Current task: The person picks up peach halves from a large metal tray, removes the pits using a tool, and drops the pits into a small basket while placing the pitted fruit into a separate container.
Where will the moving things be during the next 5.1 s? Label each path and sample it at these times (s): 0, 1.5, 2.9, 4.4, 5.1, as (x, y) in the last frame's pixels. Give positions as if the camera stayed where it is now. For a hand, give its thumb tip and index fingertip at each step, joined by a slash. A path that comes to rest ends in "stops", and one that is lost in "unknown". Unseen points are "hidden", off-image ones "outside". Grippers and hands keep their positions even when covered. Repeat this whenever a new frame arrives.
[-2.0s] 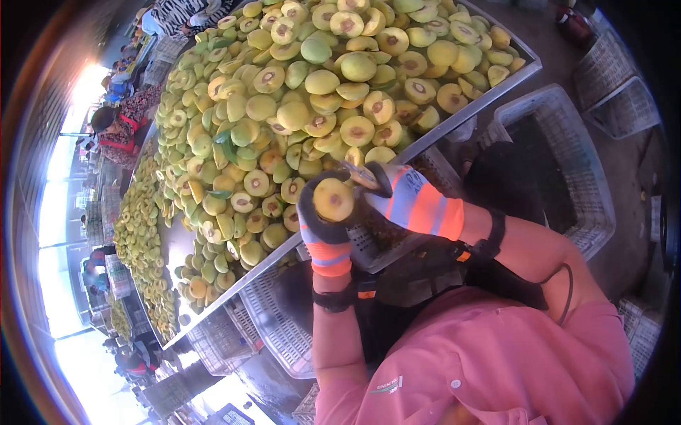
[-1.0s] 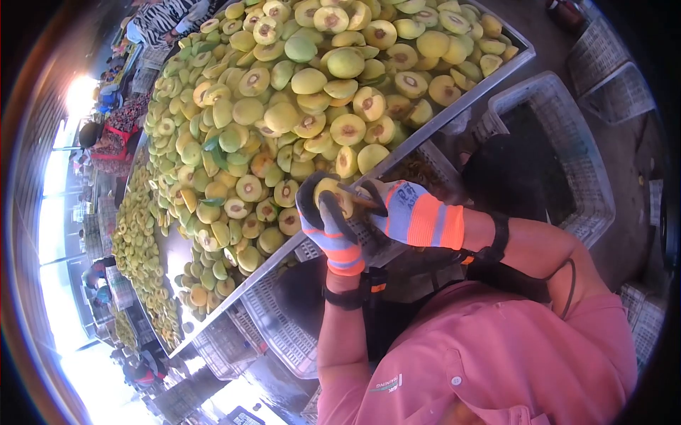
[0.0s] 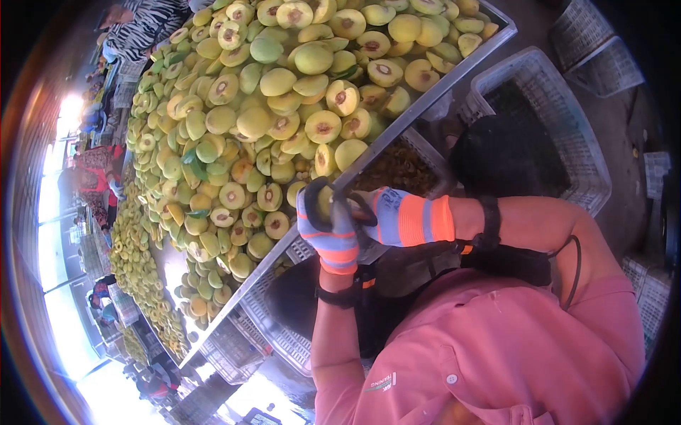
metal pitting tool with wooden handle: (358, 204) (401, 273) (356, 204) (346, 200) (353, 210)
yellow peach half: (327, 203) (376, 268) hidden hidden hidden
yellow-green peach half: (240, 266) (240, 266) (238, 258) (322, 209) (320, 213)
left hand: (330, 195)/(325, 182) (378, 265)/(380, 243) (245, 260)/(225, 252) (317, 203)/(320, 191) (331, 204)/(322, 198)
right hand: (361, 226)/(362, 218) (416, 285)/(414, 288) (359, 228)/(368, 230) (365, 220)/(365, 206) (360, 227)/(355, 209)

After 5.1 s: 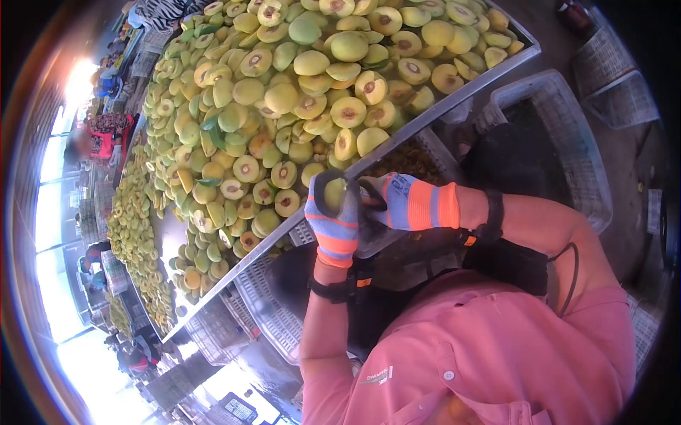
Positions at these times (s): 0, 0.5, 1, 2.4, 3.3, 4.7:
metal pitting tool with wooden handle: (367, 195) (367, 193) (369, 193) (377, 199) (360, 197) (370, 153)
pale yellow peach half with red center: (287, 203) (287, 203) (287, 203) (287, 203) (287, 203) (348, 179)
left hand: (350, 184)/(342, 177) (354, 193)/(342, 179) (354, 185)/(344, 174) (359, 191)/(354, 179) (229, 247)/(214, 247) (363, 197)/(324, 148)
right hand: (372, 213)/(368, 195) (375, 213)/(362, 201) (374, 212)/(368, 198) (378, 214)/(372, 204) (368, 215)/(358, 197) (370, 192)/(354, 174)

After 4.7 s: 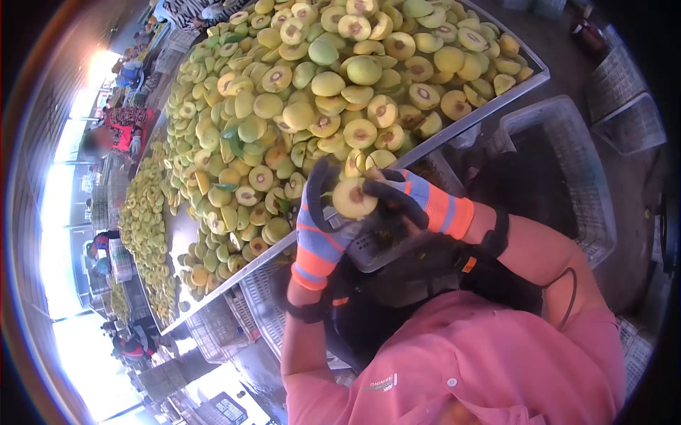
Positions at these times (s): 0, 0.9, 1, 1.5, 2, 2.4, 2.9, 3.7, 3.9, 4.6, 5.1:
metal pitting tool with wooden handle: (375, 175) (361, 192) (361, 184) (360, 189) (361, 195) (362, 204) (372, 204) (375, 209) (379, 220) (375, 216) (369, 223)
pale yellow peach half with red center: (354, 198) (338, 197) (331, 196) (349, 207) (342, 197) (344, 198) (354, 198) (356, 203) (361, 211) (250, 276) hidden
green-skinned peach half: (277, 231) (277, 231) (277, 231) (277, 231) (277, 231) (277, 231) (277, 231) (277, 231) (277, 231) (277, 231) (258, 221)
left hand: (366, 215)/(334, 168) (338, 191)/(327, 177) (340, 192)/(318, 177) (344, 196)/(341, 179) (323, 187)/(336, 172) (328, 190)/(339, 177) (351, 189)/(354, 177) (361, 194)/(367, 187) (365, 206)/(372, 197) (260, 264)/(246, 262) (286, 229)/(262, 212)
right hand: (371, 212)/(359, 194) (365, 208)/(372, 195) (358, 204)/(364, 198) (359, 205)/(359, 186) (362, 216)/(370, 199) (356, 225)/(356, 213) (364, 222)/(360, 213) (377, 233)/(382, 229) (383, 243)/(384, 243) (375, 231)/(376, 233) (366, 240)/(368, 236)

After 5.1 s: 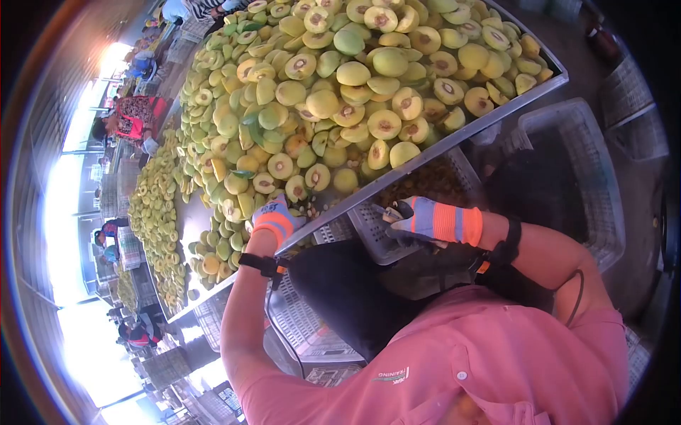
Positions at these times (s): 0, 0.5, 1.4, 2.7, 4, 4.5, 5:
metal pitting tool with wooden handle: (393, 215) (381, 208) (388, 207) (397, 210) (395, 221) (380, 189) (396, 188)
green-skinned peach half: (277, 209) (325, 205) (368, 200) (378, 203) hidden hidden hidden
yellow-green peach half: (297, 188) (297, 188) (297, 188) (297, 188) (294, 188) (319, 188) (365, 190)
left hand: (304, 218)/(280, 200) (304, 202)/(326, 183) (373, 192)/(372, 177) (376, 194)/(384, 186) (295, 198)/(277, 189) (321, 192)/(319, 186) (360, 186)/(360, 168)
right hand: (390, 231)/(390, 227) (380, 226)/(373, 216) (383, 227)/(383, 221) (396, 236)/(402, 240) (407, 231)/(413, 218) (378, 208)/(378, 200) (387, 190)/(389, 207)

